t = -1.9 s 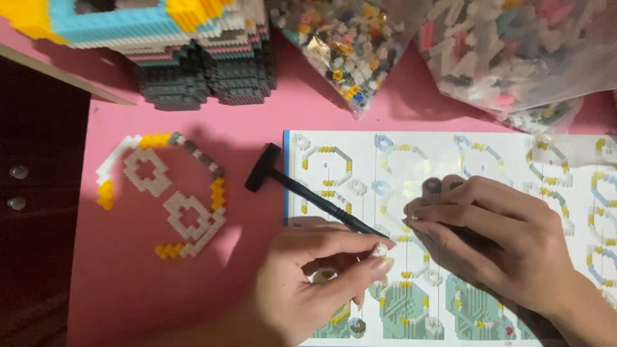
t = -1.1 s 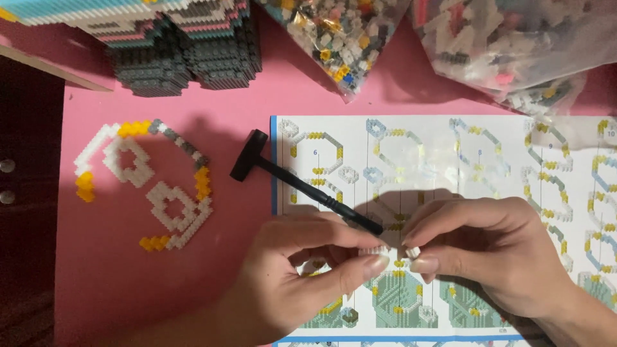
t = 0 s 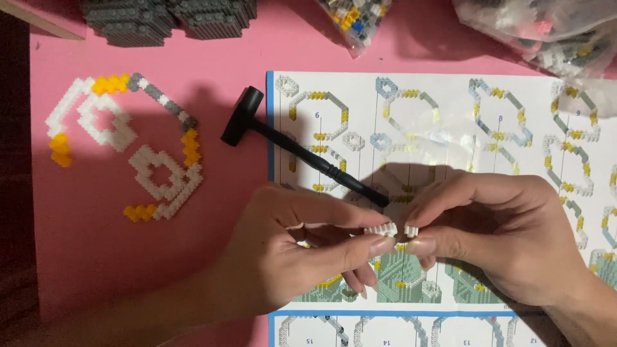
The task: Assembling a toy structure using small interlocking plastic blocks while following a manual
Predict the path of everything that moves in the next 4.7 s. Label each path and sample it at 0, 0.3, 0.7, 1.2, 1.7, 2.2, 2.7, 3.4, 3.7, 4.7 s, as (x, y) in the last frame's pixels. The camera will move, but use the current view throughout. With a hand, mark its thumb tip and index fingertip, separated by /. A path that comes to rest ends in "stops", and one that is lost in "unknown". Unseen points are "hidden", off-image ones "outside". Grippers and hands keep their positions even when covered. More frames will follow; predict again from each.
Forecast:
white interlocking block strip: (381, 229) (379, 229) (379, 228) (382, 226) (380, 227) (380, 226) (381, 221) (424, 207) (437, 190) (428, 191)
small white block: (411, 231) (403, 231) (399, 227) (400, 226) (395, 227) (390, 226) hidden hidden hidden hidden
left hand: (384, 250)/(389, 237) (382, 247)/(390, 236) (383, 247)/(392, 235) (384, 245)/(391, 231) (383, 245)/(387, 241) (377, 243)/(386, 243) (376, 238)/(385, 235) (420, 226)/(428, 213) (436, 212)/(441, 197) (430, 204)/(433, 208)
right hand: (415, 249)/(413, 228) (413, 239)/(403, 223) (415, 232)/(401, 214) (414, 229)/(397, 213) (412, 229)/(394, 212) (406, 230)/(389, 217) (406, 222)/(390, 213) (437, 204)/(424, 200) (457, 182)/(444, 176) (448, 184)/(436, 180)

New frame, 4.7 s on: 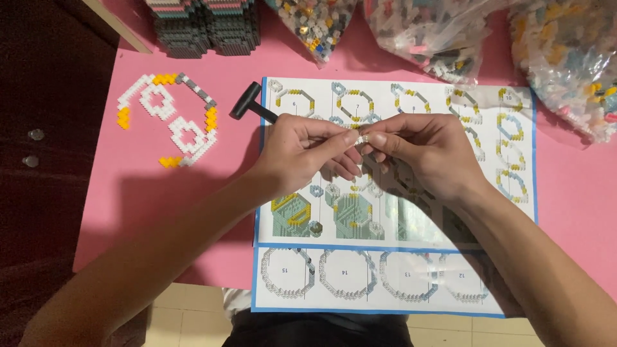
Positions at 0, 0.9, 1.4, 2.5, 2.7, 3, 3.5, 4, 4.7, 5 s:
white interlocking block strip: (360, 139) (361, 137) (360, 138) (366, 136) (371, 149) (383, 154) (390, 146) (376, 148) (370, 153) (365, 156)
left hand: (355, 137)/(364, 150) (356, 136)/(363, 148) (357, 137)/(362, 149) (358, 140)/(366, 152) (367, 160)/(365, 171) (374, 181)/(341, 191) (375, 196)/(336, 205) (375, 194)/(337, 202) stops
right hand: (373, 136)/(368, 137) (370, 136)/(366, 137) (371, 135)/(368, 137) (365, 141)/(362, 134) (379, 142)/(376, 139) (388, 149)/(383, 150) (392, 144)/(382, 141) (378, 164)/(380, 142) (378, 159)/(374, 147) (371, 164)/(371, 149)

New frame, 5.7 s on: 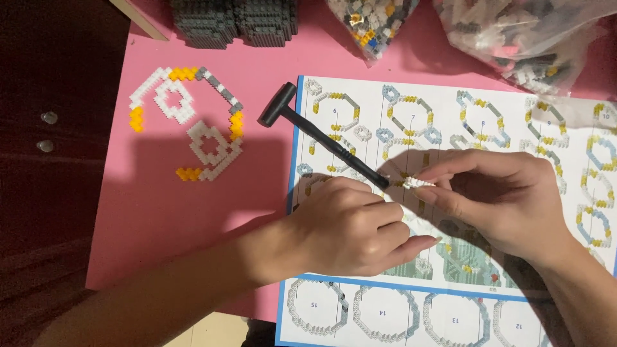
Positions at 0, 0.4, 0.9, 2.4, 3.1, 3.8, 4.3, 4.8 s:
white interlocking block strip: (416, 183) (409, 180) (397, 187) (403, 201) (416, 211) hidden hidden (418, 187)
left hand: (435, 240)/(382, 240) (431, 235)/(381, 235) (388, 210)/(370, 230) (376, 240)/(350, 258) (366, 232)/(352, 254) (360, 231)/(362, 246) (366, 237)/(360, 251) (378, 215)/(368, 233)
right hand: (425, 194)/(424, 180) (404, 195)/(409, 184) (393, 190)/(389, 182) (375, 210)/(361, 219) (423, 207)/(422, 222) unknown

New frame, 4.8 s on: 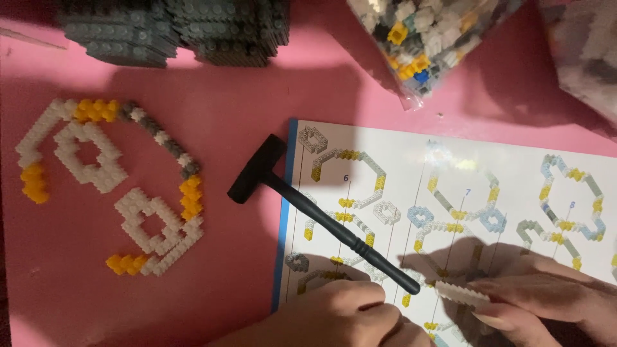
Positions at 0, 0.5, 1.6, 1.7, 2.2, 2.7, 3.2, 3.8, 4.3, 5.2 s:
white interlocking block strip: (462, 294) outside outside outside outside outside outside (480, 333) (460, 309) (459, 331)
small white block: hidden hidden hidden hidden hidden hidden hidden (497, 316) (497, 345) (482, 326)
left hand: (400, 326)/(384, 346) outside outside/(476, 331) outside/(470, 325) outside/(476, 342) outside outside outside/(493, 305) (462, 334)/(473, 273) outside/(472, 299)
right hand: (535, 283)/(497, 298) outside outside outside outside outside unknown

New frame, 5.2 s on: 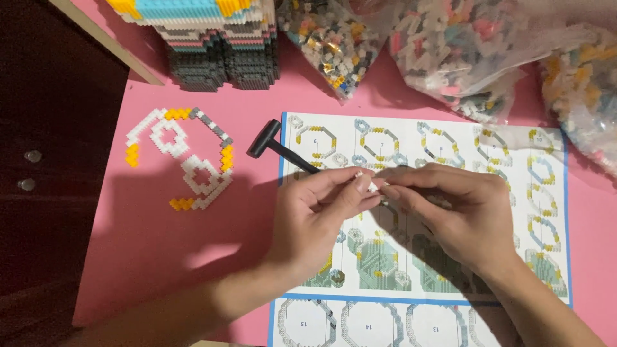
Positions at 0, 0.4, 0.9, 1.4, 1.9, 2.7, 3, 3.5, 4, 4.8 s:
white interlocking block strip: (367, 183) (374, 197) (374, 194) (377, 197) (380, 207) (380, 208) (388, 214) (388, 218) (389, 218) (379, 205)
small white block: (382, 187) (387, 198) (395, 203) (390, 204) (391, 212) (401, 204) hidden hidden hidden hidden
left hand: (364, 185)/(375, 174) (367, 201)/(375, 186) (366, 194)/(374, 179) (370, 193)/(379, 181) (374, 198)/(382, 192) (377, 202)/(386, 201) (387, 204)/(390, 209) (388, 209)/(392, 214) (388, 208)/(391, 214) (378, 196)/(391, 205)
right hand: (388, 192)/(385, 179) (401, 205)/(390, 198) (404, 211)/(399, 209) (404, 206)/(394, 204) (405, 214)/(393, 213) (414, 207)/(405, 209) (443, 146)/(442, 151) outside/(402, 5) (358, 5)/(345, 17) (395, 87)/(387, 91)

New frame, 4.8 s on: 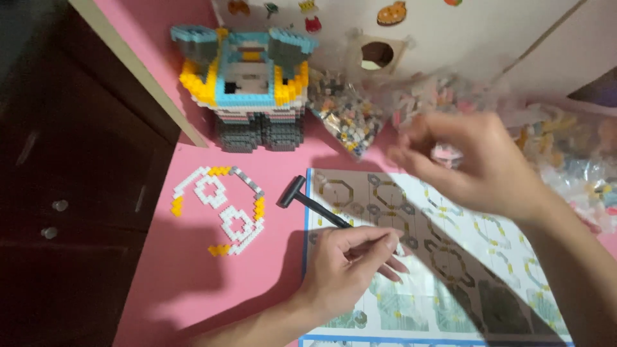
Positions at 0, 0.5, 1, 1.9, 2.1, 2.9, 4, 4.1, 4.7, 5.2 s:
white interlocking block strip: (397, 246) (400, 237) (400, 244) (401, 244) (400, 244) (400, 243) (408, 258) stops
small white block: hidden (417, 241) (410, 252) (409, 250) (409, 250) (412, 241) hidden hidden hidden hidden
left hand: (397, 239)/(407, 246) (395, 233)/(404, 220) (397, 235)/(405, 227) (396, 239)/(405, 233) (393, 237)/(403, 232) (396, 237)/(402, 236) (409, 250)/(411, 251) stops
right hand: (405, 153)/(398, 155) (424, 242)/(412, 244) (419, 253)/(409, 246) (419, 254)/(417, 259) (418, 248)/(415, 258) (423, 239)/(421, 240) (379, 78)/(405, 82) (377, 82)/(411, 83) (367, 103)/(361, 102) (363, 100)/(357, 109)

